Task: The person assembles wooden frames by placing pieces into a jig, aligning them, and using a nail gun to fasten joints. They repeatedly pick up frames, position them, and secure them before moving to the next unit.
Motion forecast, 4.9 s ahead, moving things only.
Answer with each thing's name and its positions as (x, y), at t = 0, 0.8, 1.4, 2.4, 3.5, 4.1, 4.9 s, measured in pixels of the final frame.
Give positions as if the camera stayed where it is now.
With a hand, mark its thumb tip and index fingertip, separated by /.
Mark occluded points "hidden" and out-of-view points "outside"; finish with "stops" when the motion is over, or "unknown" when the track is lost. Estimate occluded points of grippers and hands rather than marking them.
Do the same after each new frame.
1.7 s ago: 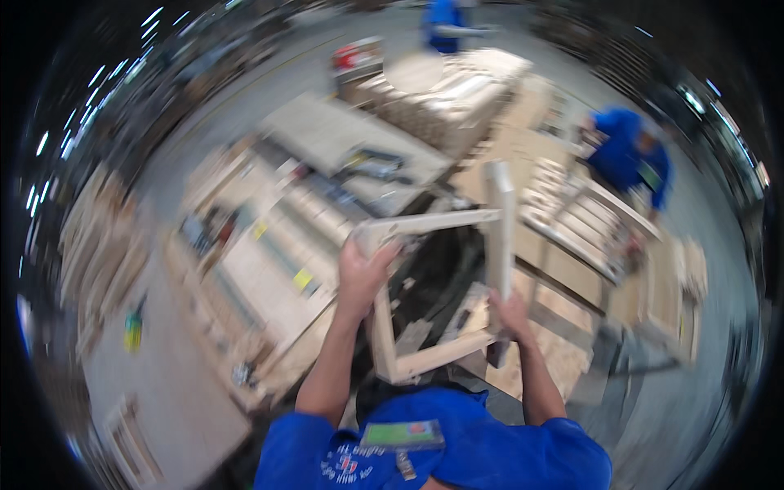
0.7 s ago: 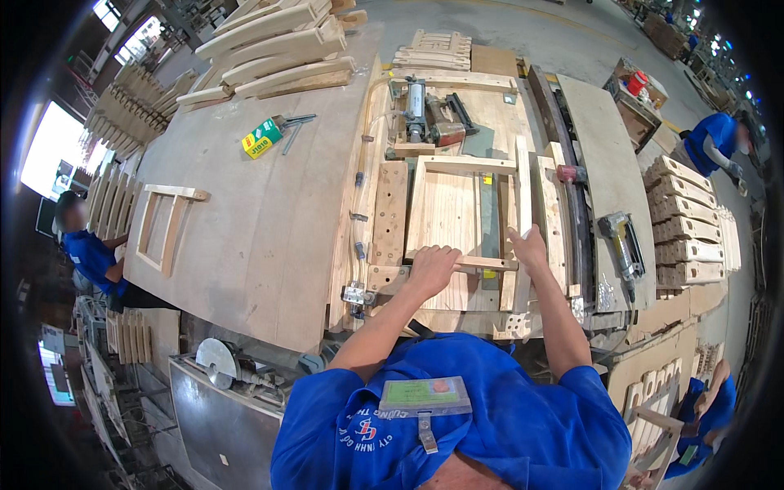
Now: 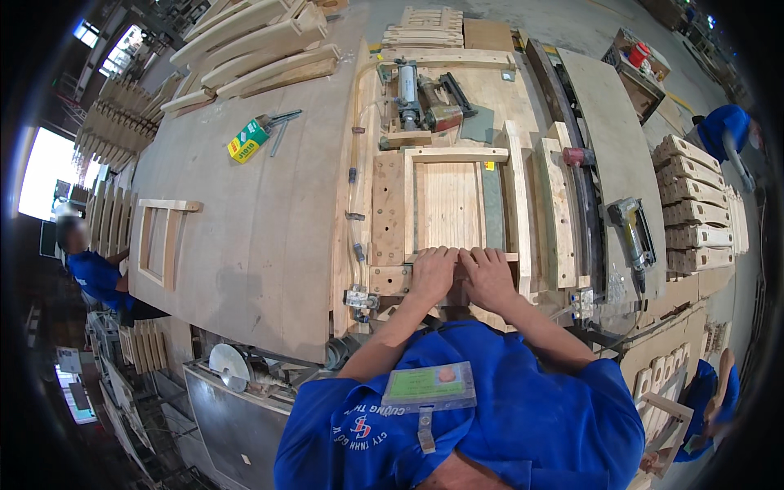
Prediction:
red-headed mallet: (579, 179) (579, 179) (564, 180) (413, 119) (551, 251) (564, 192) (551, 170)
left hand: (457, 265)/(454, 255) (468, 241)/(464, 238) (468, 232)/(463, 234) (472, 234)/(465, 235) (471, 233)/(464, 235) (505, 247)/(492, 254) (504, 246)/(494, 249)
right hand: (469, 276)/(469, 246) (594, 304)/(613, 291) (560, 221)/(573, 205) (442, 155)/(449, 171) (547, 314)/(539, 322) (570, 235)/(577, 235) (629, 234)/(642, 212)

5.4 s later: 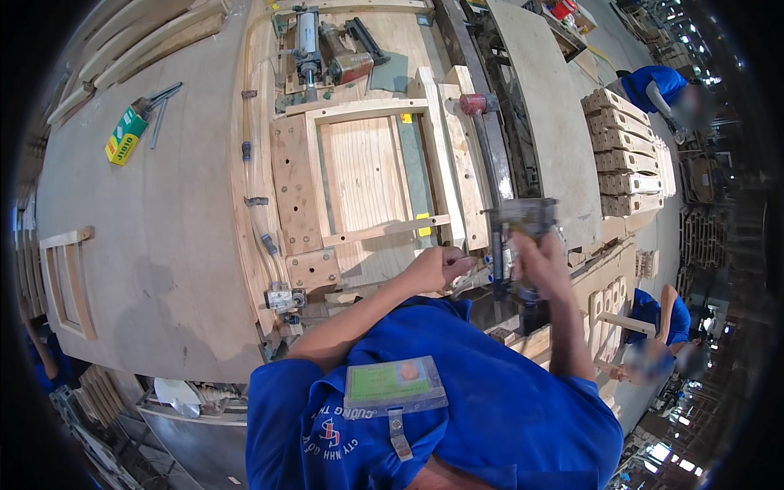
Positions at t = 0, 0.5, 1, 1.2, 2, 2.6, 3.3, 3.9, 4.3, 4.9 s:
gray and yellow pneumatic nail gun: (521, 239) (479, 243) (490, 215) (487, 169) (460, 109) (355, 103) (357, 102) (390, 175) (375, 205) (379, 202)
left hand: (472, 260)/(462, 268) (468, 253)/(460, 265) (472, 233)/(459, 247) (469, 193)/(456, 205) (452, 135)/(444, 147) (366, 118)/(370, 121) (366, 115)/(367, 118) (397, 193)/(409, 192) (390, 221)/(402, 215) (397, 223)/(407, 221)
right hand: (516, 233)/(516, 230) (467, 241)/(474, 229) (472, 213)/(479, 205) (469, 162)/(475, 158) (440, 110)/(450, 112) (348, 115)/(342, 101) (347, 114)/(341, 103) (373, 196)/(362, 176) (361, 236)/(345, 218) (363, 235)/(349, 218)

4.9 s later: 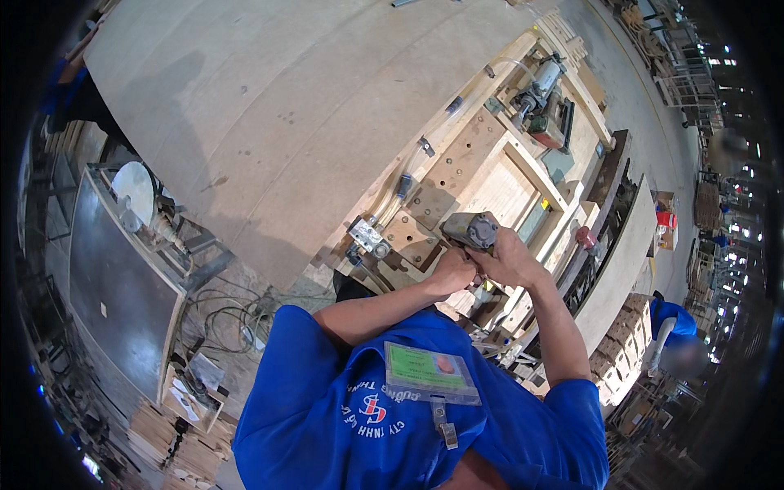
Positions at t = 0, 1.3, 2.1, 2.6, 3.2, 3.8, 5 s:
wooden frame: (505, 211) (502, 220) (505, 216) (498, 212) (567, 206) (264, 57) (202, 8)
wooden frame: hidden (507, 484) (507, 484) (507, 484) hidden hidden (466, 481)
gray and yellow pneumatic nail gun: (470, 233) (584, 341) stops
left hand: (477, 261)/(483, 266) (467, 265)/(471, 249) (467, 267)/(472, 253) (465, 266)/(469, 256) (517, 281)/(521, 270) (297, 105)/(280, 87) (515, 356)/(522, 355)
right hand: (471, 253)/(470, 231) (533, 342)/(537, 335) (533, 373)/(530, 365) (511, 259)/(522, 259) (597, 303)/(610, 280) (526, 328)/(535, 308) (468, 465)/(464, 465)

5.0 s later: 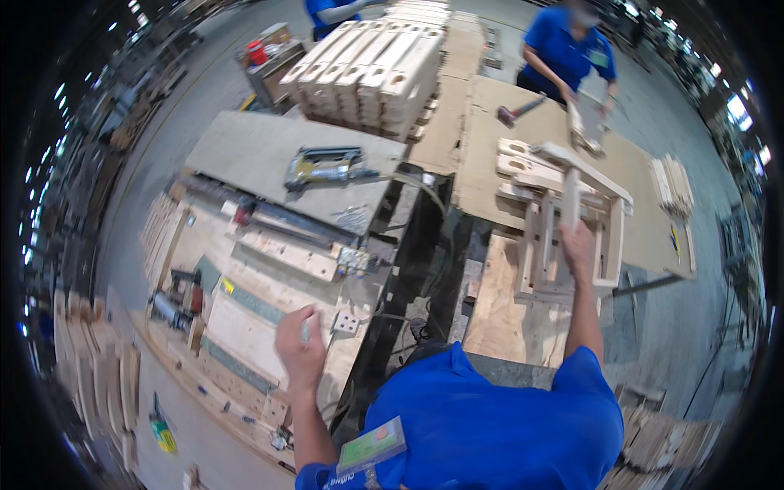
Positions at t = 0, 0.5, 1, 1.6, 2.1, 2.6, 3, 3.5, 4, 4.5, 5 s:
wooden frame: (588, 214) (410, 251) (213, 325) (231, 328) (234, 334) (233, 336) (224, 342) (239, 329) (242, 331) (244, 333) (248, 327)
red-headed mallet: (261, 222) (261, 222) (261, 222) (261, 222) (261, 222) (261, 222) (261, 222) (261, 222) (254, 242) (237, 245) (186, 311)
left hand: (315, 318)/(311, 312) (370, 312)/(321, 302) (207, 342)/(213, 347) (285, 342)/(275, 342) (291, 351)/(283, 353) (280, 391)/(269, 387) (269, 353)/(264, 350) (274, 329)/(277, 333) (274, 329)/(279, 333) (273, 331)/(277, 333) (276, 324)/(280, 328)
right hand: (561, 222)/(566, 221) (407, 276)/(400, 231) (292, 256)/(283, 223) (277, 285)/(282, 264) (279, 295)/(271, 273) (297, 347)/(287, 339) (304, 339)/(286, 323) (370, 265)/(372, 240) (308, 269)/(297, 244) (264, 261)/(273, 257) (211, 322)/(213, 313)

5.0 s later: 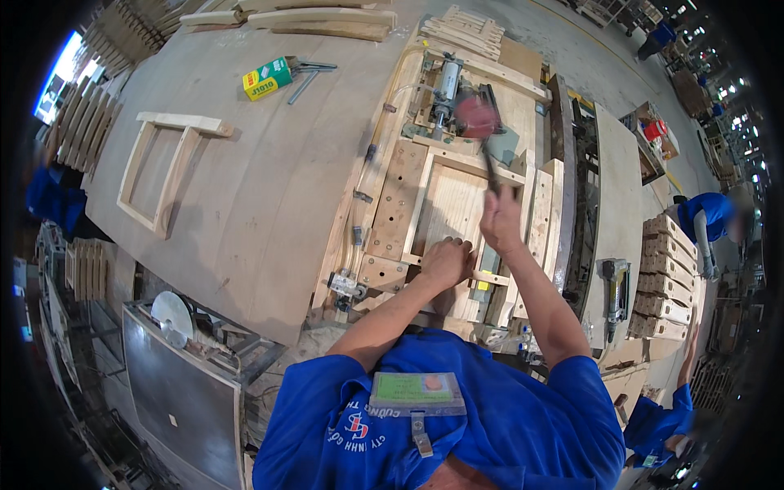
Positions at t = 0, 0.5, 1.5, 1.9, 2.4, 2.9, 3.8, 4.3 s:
red-headed mallet: (484, 145) (455, 164) (553, 296) (555, 241) (549, 216) stops
gray and yellow pneumatic nail gun: (615, 292) (615, 292) (615, 292) (615, 292) (615, 292) (616, 291) (519, 307) (539, 262)
left hand: (473, 254)/(465, 253) (473, 252)/(462, 253) (469, 251)/(460, 251) (467, 252)/(459, 251) (467, 253)/(460, 254) (473, 254)/(470, 251) (509, 316)/(498, 322) (524, 276)/(510, 283)
right hand: (486, 191)/(492, 189) (464, 197)/(476, 203) (529, 329)/(520, 332) (549, 272)/(550, 274) (571, 255)/(581, 246) (616, 286)/(625, 280) (512, 302)/(520, 294) (532, 255)/(536, 255)

